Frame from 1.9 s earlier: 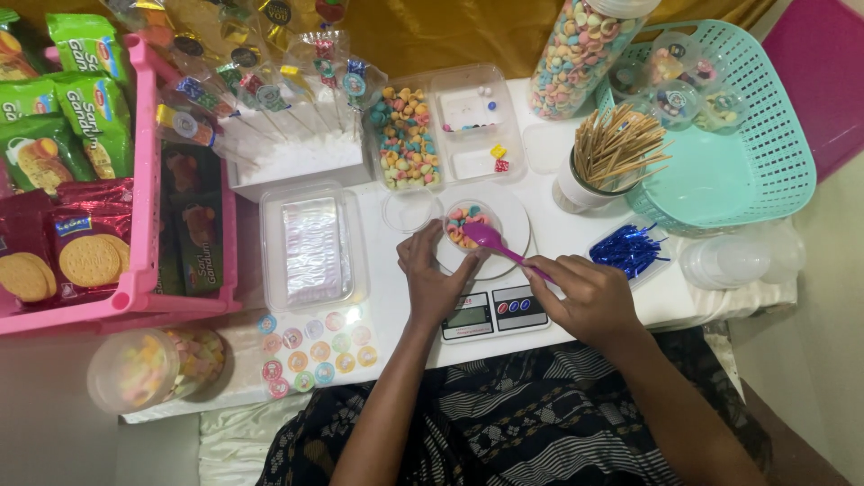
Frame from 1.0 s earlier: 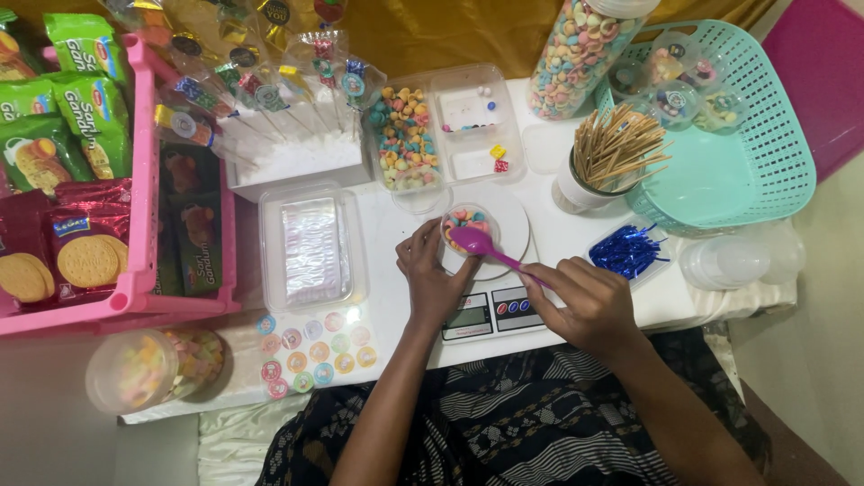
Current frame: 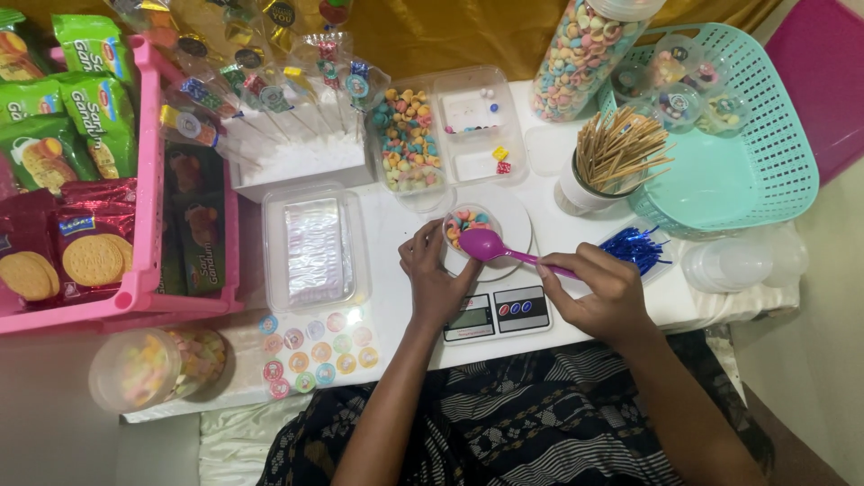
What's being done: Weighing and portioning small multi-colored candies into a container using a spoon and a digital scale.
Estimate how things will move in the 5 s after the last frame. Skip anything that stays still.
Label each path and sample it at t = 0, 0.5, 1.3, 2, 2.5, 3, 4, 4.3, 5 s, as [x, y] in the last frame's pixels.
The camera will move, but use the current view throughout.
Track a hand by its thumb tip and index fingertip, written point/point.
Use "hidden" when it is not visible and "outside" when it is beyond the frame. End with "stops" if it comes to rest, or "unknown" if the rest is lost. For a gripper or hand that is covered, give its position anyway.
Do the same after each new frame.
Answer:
purple plastic spoon: [508, 252] [516, 254] [505, 241] [507, 236] [508, 243] [557, 208] [548, 216] stops
small clear round lid: [424, 194] [424, 194] [424, 194] [424, 194] [424, 194] [424, 194] [424, 194] [424, 194] [462, 190]
right hand: [539, 265]/[540, 265] [548, 260]/[548, 261] [536, 257]/[534, 252] [540, 254]/[537, 250] [543, 256]/[540, 252] [578, 236]/[569, 220] [554, 268]/[562, 243] [534, 244]/[529, 230] [492, 180]/[470, 187]

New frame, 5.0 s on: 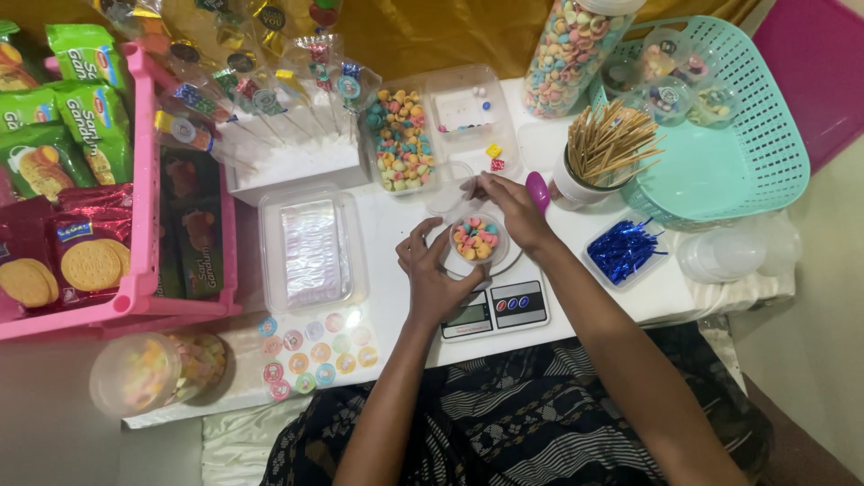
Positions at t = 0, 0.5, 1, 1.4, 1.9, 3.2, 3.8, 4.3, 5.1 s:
small clear round lid: [452, 188] [470, 234] [470, 234] [470, 233] [468, 234] [475, 235] [474, 236] [471, 236] [468, 241]
left hand: [483, 271]/[460, 227] [481, 268]/[457, 224] [456, 247]/[456, 223] [459, 245]/[458, 217] [459, 247]/[457, 219] [459, 250]/[459, 222] [468, 254]/[458, 229] [468, 254]/[457, 227] [453, 243]/[458, 232]
right hand: [484, 178]/[464, 185] [474, 226]/[474, 212] [473, 223]/[475, 213] [473, 222]/[467, 209] [484, 226]/[467, 210] [504, 232]/[486, 205] [498, 223]/[488, 201] [475, 212]/[475, 209] [470, 212]/[471, 208]

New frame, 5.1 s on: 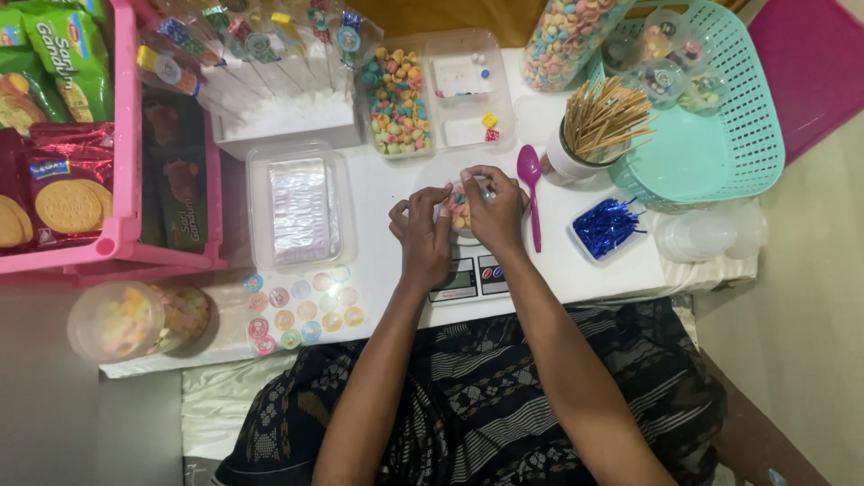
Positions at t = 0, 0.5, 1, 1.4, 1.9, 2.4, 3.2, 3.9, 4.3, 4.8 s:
sheet of round colorful stickers: [304, 309] [304, 309] [304, 309] [304, 309] [321, 307] [311, 306] stops
left hand: [447, 208]/[451, 198] [451, 213]/[452, 198] [421, 206]/[430, 194] [443, 204]/[442, 202] [318, 293]/[316, 289] [289, 308]/[273, 292] [286, 310]/[273, 303] stops
right hand: [465, 178]/[466, 175] [481, 186]/[469, 188] [469, 213]/[462, 181] [482, 212]/[475, 191] stops

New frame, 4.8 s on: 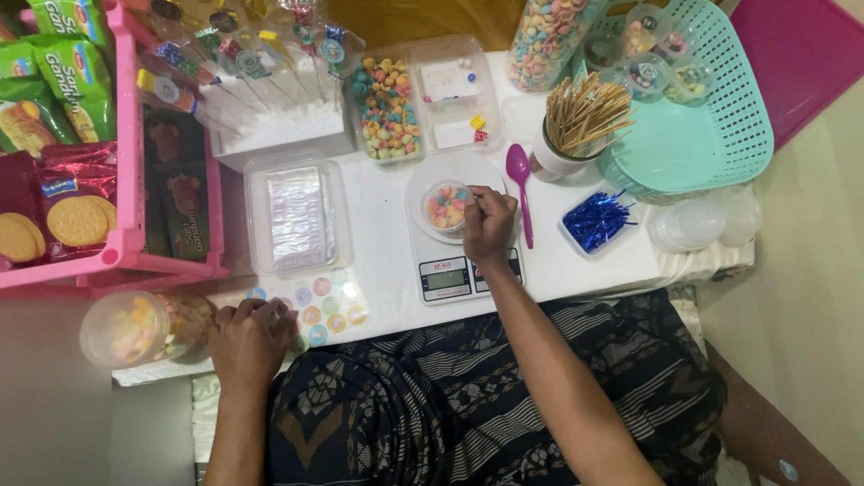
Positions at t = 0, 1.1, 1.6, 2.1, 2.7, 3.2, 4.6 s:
round pink sticker: hidden [267, 307] [266, 300] hidden hidden hidden [431, 215]
left hand: [285, 308]/[279, 303] [285, 312]/[266, 295] [275, 308]/[262, 299] [278, 310]/[259, 322] [277, 309]/[259, 320] [268, 310]/[256, 319] [436, 212]/[433, 213]
right hand: [469, 203]/[462, 195] [469, 200]/[466, 193] [468, 200]/[465, 192] [468, 200]/[465, 193] [468, 200]/[466, 192] [470, 200]/[467, 190] [445, 207]/[452, 194]

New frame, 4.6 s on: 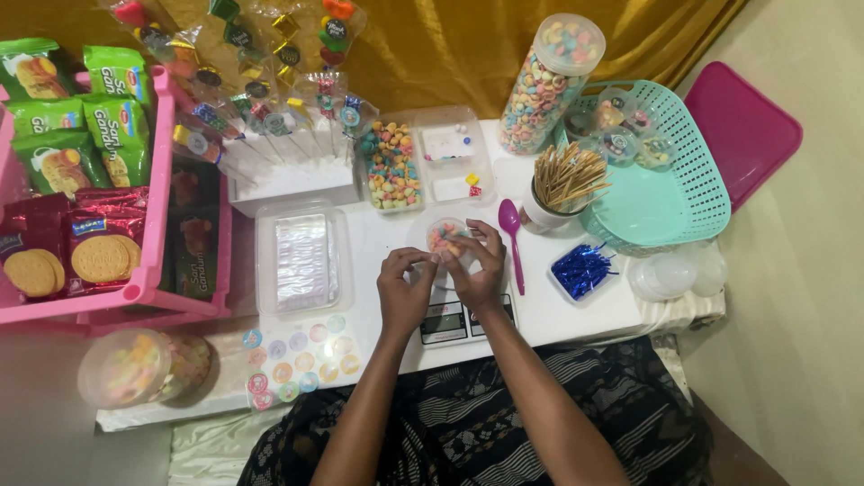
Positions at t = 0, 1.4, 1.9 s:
left hand: [436, 256]/[433, 257] [450, 275]/[443, 261] [448, 276]/[449, 255]
right hand: [444, 252]/[450, 241] [459, 242]/[470, 254] [461, 246]/[469, 250]

